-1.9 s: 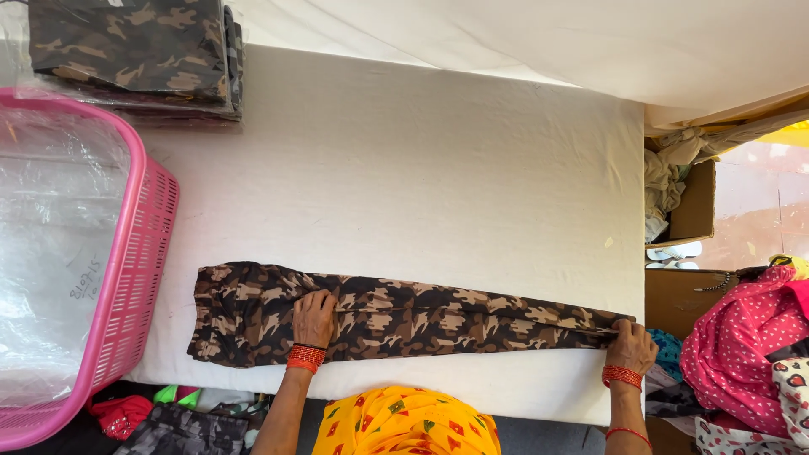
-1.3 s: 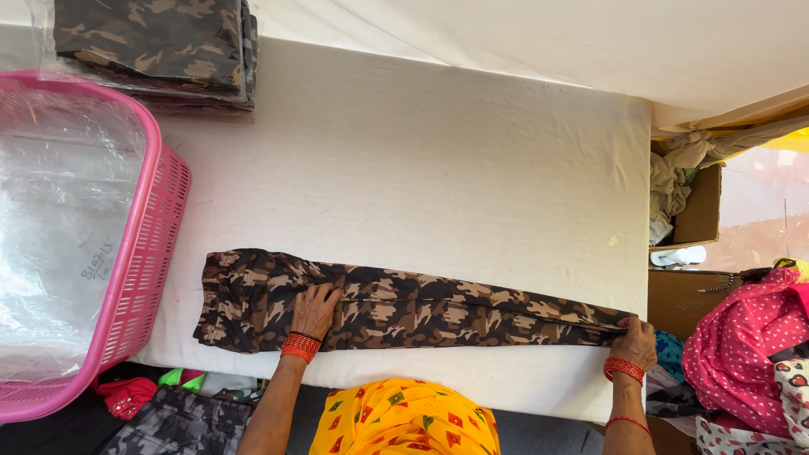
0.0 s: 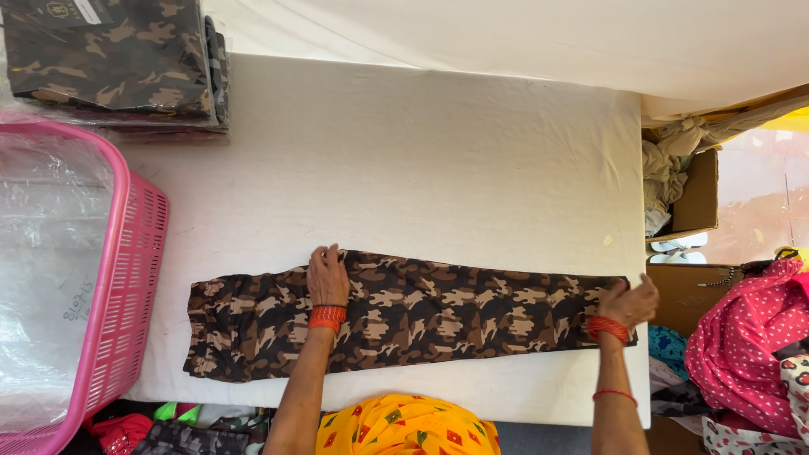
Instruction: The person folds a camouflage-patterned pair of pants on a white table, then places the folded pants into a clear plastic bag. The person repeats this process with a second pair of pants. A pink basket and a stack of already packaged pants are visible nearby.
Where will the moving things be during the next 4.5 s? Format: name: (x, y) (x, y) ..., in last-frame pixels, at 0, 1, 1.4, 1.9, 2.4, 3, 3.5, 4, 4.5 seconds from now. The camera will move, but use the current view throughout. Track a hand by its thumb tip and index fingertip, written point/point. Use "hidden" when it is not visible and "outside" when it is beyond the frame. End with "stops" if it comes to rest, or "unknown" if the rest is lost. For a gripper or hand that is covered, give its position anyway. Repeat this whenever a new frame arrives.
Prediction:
left hand: (342, 264)/(337, 247) (283, 322)/(268, 298) (249, 297)/(241, 283) (228, 296)/(200, 288) (211, 307)/(201, 314) (297, 307)/(274, 284) (282, 300)/(259, 277) (336, 261)/(345, 230) (329, 277)/(342, 263)
right hand: (616, 280)/(637, 275) (610, 288)/(638, 275) (601, 295)/(635, 285) (575, 313)/(605, 301) (575, 313)/(604, 301) (576, 314)/(605, 301) (576, 312)/(605, 299) (592, 315)/(616, 300) (582, 316)/(605, 299)

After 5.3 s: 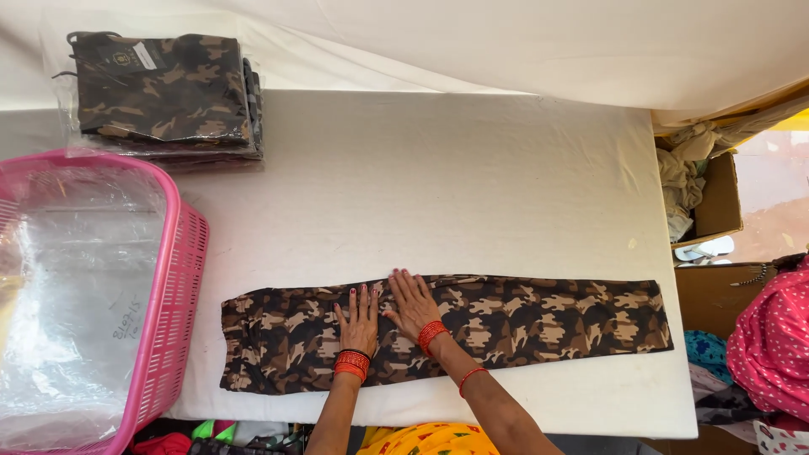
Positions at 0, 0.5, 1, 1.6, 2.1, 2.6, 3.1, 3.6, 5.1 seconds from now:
brown camouflage pants: (440, 327) (434, 327) (429, 328) (426, 318) (441, 324) (444, 325) (391, 335) (379, 338) (372, 343)
left hand: (367, 323)/(375, 291) (374, 305)/(378, 287) (383, 287)/(380, 262) (381, 281)/(378, 256) (423, 300)/(412, 270) (439, 293)/(426, 276) (402, 316)/(408, 312) (413, 322)/(413, 315) (401, 319)/(389, 291)
right hand: (383, 312)/(391, 275) (437, 295)/(454, 262) (400, 314)/(406, 278) (590, 308)/(626, 299) (650, 318)/(679, 325) (639, 306)/(647, 314) (438, 396)/(440, 365) (446, 411)/(443, 401) (503, 314)/(503, 323)

